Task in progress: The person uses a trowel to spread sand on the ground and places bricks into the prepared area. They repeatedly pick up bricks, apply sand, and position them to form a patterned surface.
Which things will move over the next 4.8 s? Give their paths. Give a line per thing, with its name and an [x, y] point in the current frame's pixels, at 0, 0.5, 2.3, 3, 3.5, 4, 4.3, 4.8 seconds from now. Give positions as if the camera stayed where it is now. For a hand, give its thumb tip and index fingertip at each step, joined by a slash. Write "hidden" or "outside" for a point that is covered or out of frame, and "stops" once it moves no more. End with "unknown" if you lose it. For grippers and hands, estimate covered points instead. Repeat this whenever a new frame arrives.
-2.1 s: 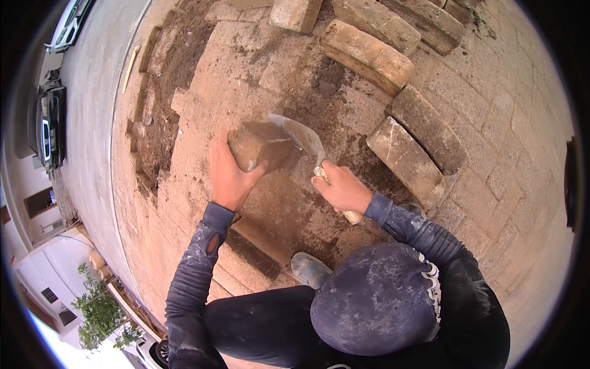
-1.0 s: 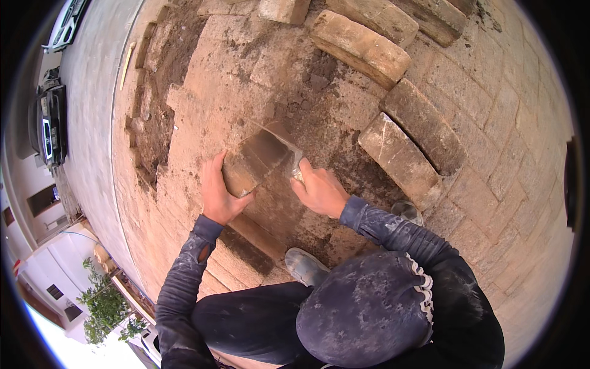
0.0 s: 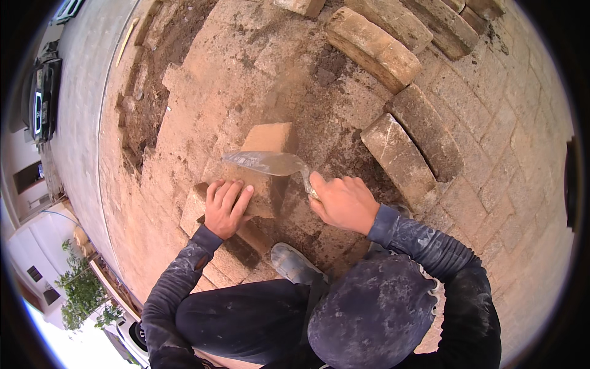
metal trowel with wooden handle: [295, 166] [303, 156] [311, 141] [309, 144] [302, 168] [305, 150] [316, 120] [320, 120]
tan paving brick: [263, 170] [259, 168] [257, 165] [257, 159] [257, 158] [258, 154] [255, 141] [257, 130]
left hand: [251, 214]/[251, 186] [244, 207]/[244, 180] [241, 197]/[240, 175] [240, 196]/[241, 173] [243, 195]/[239, 170] [242, 187]/[239, 161] [245, 169]/[239, 141] [253, 153]/[235, 101]
right hand: [318, 189]/[326, 174] [333, 189]/[338, 174] [326, 178]/[336, 162] [328, 187]/[339, 170] [324, 208]/[334, 190] [321, 204]/[334, 186] [328, 166]/[341, 153] [315, 160]/[328, 154]

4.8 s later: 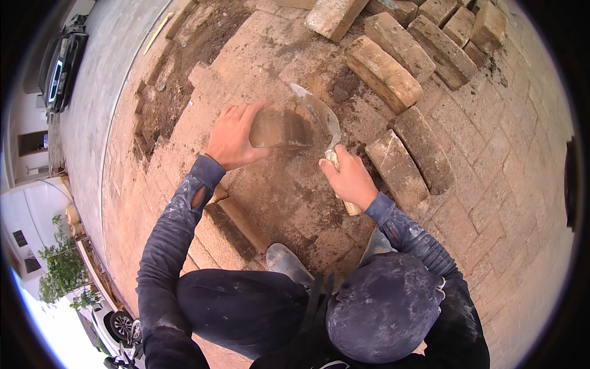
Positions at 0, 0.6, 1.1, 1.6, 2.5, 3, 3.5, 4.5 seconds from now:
metal trowel with wooden handle: [332, 129] [330, 134] [292, 134] [293, 130] [295, 158] [292, 138] [302, 133] [292, 141]
tan paving brick: [277, 129] [264, 124] [248, 122] [256, 120] [258, 127] stops
left hand: [269, 149]/[262, 101] [258, 118]/[225, 99] [234, 122]/[219, 114] [232, 154]/[230, 91] [259, 147]/[227, 118] [263, 149]/[231, 124] [262, 147]/[232, 125] [257, 132]/[228, 125]
right hand: [324, 162]/[335, 160] [322, 161]/[333, 163] [288, 160]/[301, 158] [295, 147]/[304, 146] [287, 189]/[297, 183] [285, 165]/[294, 160] [301, 154]/[313, 152] [292, 160]/[302, 155]

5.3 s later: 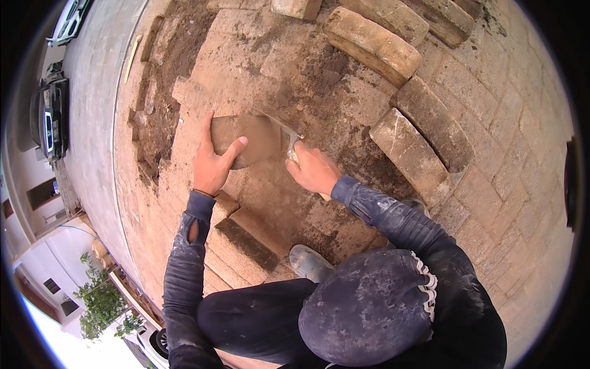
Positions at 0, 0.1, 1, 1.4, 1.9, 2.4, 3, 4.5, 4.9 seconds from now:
metal trowel with wooden handle: [290, 136] [298, 130] [287, 136] [293, 114] [340, 170] [303, 130] [282, 126] [358, 148] [342, 142]
tan paving brick: [247, 139] [247, 139] [240, 126] [234, 130] [237, 130] [236, 159] [240, 165] [183, 232] [195, 226]
left hand: [245, 139]/[213, 114] [240, 136]/[210, 115] [204, 118]/[204, 118] [174, 130]/[186, 126] [252, 96]/[219, 100] [221, 178]/[209, 170] [226, 192]/[211, 175] [177, 233]/[186, 228] [183, 197]/[193, 203]
right hand: [293, 158]/[302, 152] [295, 153]/[304, 153] [285, 158]/[296, 151] [308, 150]/[318, 137] [372, 201]/[374, 183] [302, 160]/[314, 159] [282, 157]/[294, 151] [370, 179]/[379, 182] [357, 173]/[369, 176]

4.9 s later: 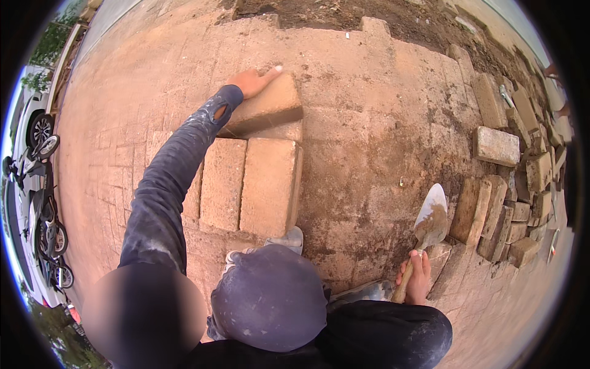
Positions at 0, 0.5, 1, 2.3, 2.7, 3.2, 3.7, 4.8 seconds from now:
metal trowel with wooden handle: [429, 229] [423, 236] [419, 235] [453, 317] [455, 319] [459, 287] [411, 228] [417, 215]
tan paving brick: [263, 106] [271, 120] [254, 114] [352, 150] stops
dirt-stained paving brick: [437, 262] [437, 262] [437, 262] [421, 271] [439, 277] [464, 232] [410, 189] [420, 192]
left hand: [276, 68]/[256, 78] [283, 92]/[265, 96] [256, 78]/[235, 86] [426, 246]/[409, 220] [431, 268]/[432, 232] [421, 214]/[461, 194] [361, 182]/[405, 146] [375, 188]/[410, 150]
right hand: [416, 250]/[412, 256] [408, 257]/[405, 261] [402, 256]/[399, 260] [439, 306]/[437, 308] [439, 309]/[438, 310] [437, 288]/[436, 287] [392, 254]/[395, 251] [398, 243]/[399, 236]

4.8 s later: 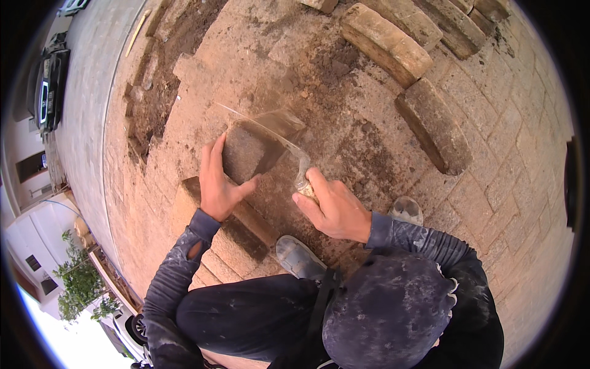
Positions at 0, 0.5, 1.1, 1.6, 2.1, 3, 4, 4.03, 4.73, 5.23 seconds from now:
metal trowel with wooden handle: [296, 152] [314, 134] [358, 151] [337, 132] [326, 144] [335, 136] [309, 131] [308, 134] [328, 138] [342, 132]
dirt-stained paving brick: [258, 146] [256, 147] [292, 165] [278, 162] [280, 168] [279, 166] [268, 117] [269, 118] [277, 137] [284, 137]
left hand: [253, 177]/[226, 133] [256, 176]/[223, 132] [269, 211]/[287, 184] [256, 205]/[264, 185] [256, 206]/[261, 199] [252, 205]/[258, 192] [232, 102]/[222, 103] [232, 106]/[223, 103] [263, 144]/[238, 126] [269, 144]/[241, 108]
right hand: [299, 197]/[308, 183] [313, 168]/[324, 163] [354, 190]/[369, 180] [344, 164]/[358, 157] [339, 170]/[353, 165] [338, 158]/[351, 159] [317, 171]/[333, 164] [317, 170]/[333, 163] [328, 169]/[345, 169] [341, 161]/[357, 164]

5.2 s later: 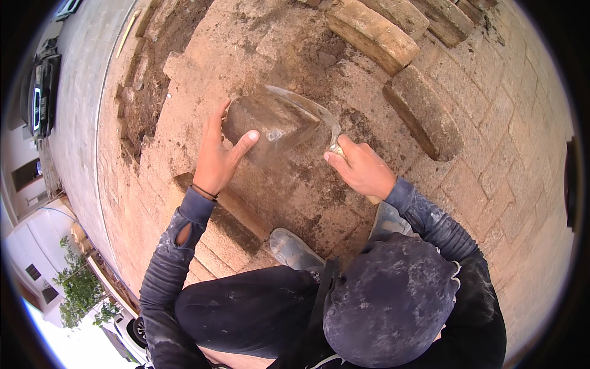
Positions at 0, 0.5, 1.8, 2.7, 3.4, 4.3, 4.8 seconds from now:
metal trowel with wooden handle: [330, 122] [362, 115] [382, 130] [305, 96] [268, 117] [166, 221] [160, 209]
dirt-stained paving brick: [270, 126] [281, 124] [197, 148] [160, 231] [163, 228] stops
left hand: [257, 135]/[229, 102] [258, 146]/[263, 104] [195, 162]/[159, 145] [139, 245]/[146, 237] [157, 236]/[148, 222] [176, 233]/[147, 224] [176, 236]/[148, 224]
right hand: [330, 151]/[347, 153] [345, 147]/[354, 154] [385, 152]/[388, 163] [319, 118]/[332, 130] [284, 147]/[304, 144] [174, 238]/[180, 227] [168, 231]/[175, 221]

